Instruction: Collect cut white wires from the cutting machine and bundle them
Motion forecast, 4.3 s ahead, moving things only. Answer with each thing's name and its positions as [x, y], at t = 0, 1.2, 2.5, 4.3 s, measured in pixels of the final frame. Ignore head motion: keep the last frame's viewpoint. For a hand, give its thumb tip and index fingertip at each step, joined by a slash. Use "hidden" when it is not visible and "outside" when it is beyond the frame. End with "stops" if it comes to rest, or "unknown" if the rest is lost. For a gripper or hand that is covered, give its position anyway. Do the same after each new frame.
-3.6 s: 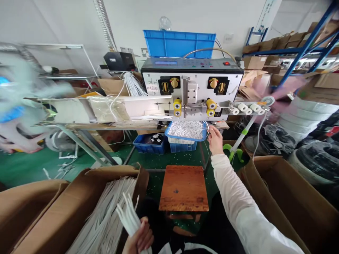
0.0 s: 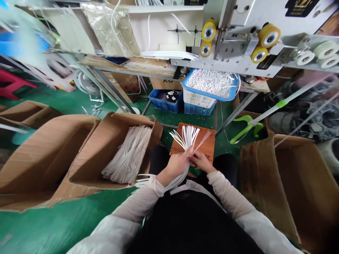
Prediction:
left hand: [187, 158]/[191, 149] [183, 158]/[186, 158] [185, 158]/[186, 158] [188, 170]/[183, 166]
right hand: [187, 157]/[190, 159] [187, 159]/[191, 162] [187, 158]/[188, 157] [185, 140]/[185, 140]

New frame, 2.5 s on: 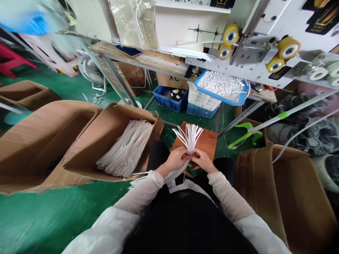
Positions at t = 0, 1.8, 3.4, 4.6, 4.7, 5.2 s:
bundle of white wires: [186, 157] [186, 158] [124, 144] hidden hidden hidden
left hand: [187, 157]/[188, 157] [189, 170]/[184, 165] [116, 164]/[113, 162] [157, 147]/[155, 147] [157, 147]/[156, 146] [175, 95]/[173, 84]
right hand: [190, 157]/[191, 157] [190, 140]/[189, 139] [141, 121]/[145, 120] [198, 144]/[197, 146] stops

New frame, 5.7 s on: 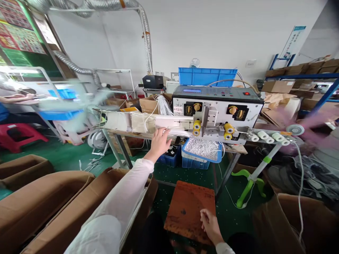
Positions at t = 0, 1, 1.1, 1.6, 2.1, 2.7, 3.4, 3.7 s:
bundle of white wires: [174, 132] [174, 132] [175, 132] [179, 155] [202, 207] [195, 207] [189, 202] [191, 192]
left hand: [170, 139]/[170, 130] [177, 136]/[177, 127] [177, 135]/[176, 128] [182, 155]/[182, 158] [213, 204]/[206, 218] [202, 205]/[204, 219] [195, 186]/[203, 192] [197, 173]/[201, 180]

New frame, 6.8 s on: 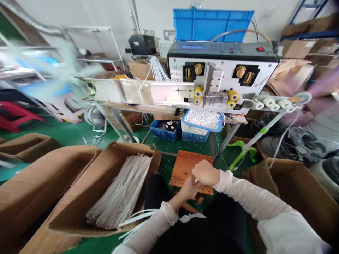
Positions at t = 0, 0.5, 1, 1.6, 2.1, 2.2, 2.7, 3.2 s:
bundle of white wires: [161, 188] [170, 187] [163, 186] [161, 183] [160, 184] [160, 184] [156, 184] [166, 175]
small bunch of white wires: [171, 104] [171, 104] [171, 104] [171, 104] [172, 102] [172, 102] [166, 115] [179, 171]

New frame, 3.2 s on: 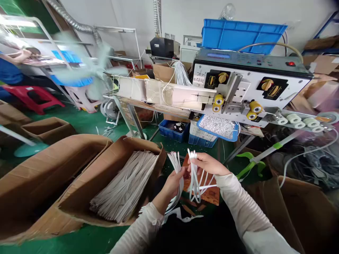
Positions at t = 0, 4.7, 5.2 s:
right hand: [189, 159]/[188, 164] [240, 204]/[238, 201] [237, 202]/[235, 199]

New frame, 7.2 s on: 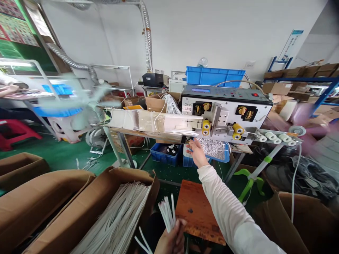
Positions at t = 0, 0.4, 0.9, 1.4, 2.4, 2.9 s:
bundle of white wires: [171, 224] [170, 225] [167, 224] [167, 228] [182, 216] [187, 218]
small bunch of white wires: [181, 133] [181, 133] [182, 132] [183, 131] [194, 212] [194, 209]
left hand: [178, 220]/[185, 224] [175, 220]/[184, 221] [173, 219]/[183, 220] [171, 219]/[181, 219] [190, 202]/[196, 205] [197, 206]/[200, 205]
right hand: [190, 142]/[193, 136] [189, 137]/[190, 136] [188, 134]/[189, 134] [190, 130]/[191, 129] [189, 191]/[188, 198] [192, 189]/[189, 189]

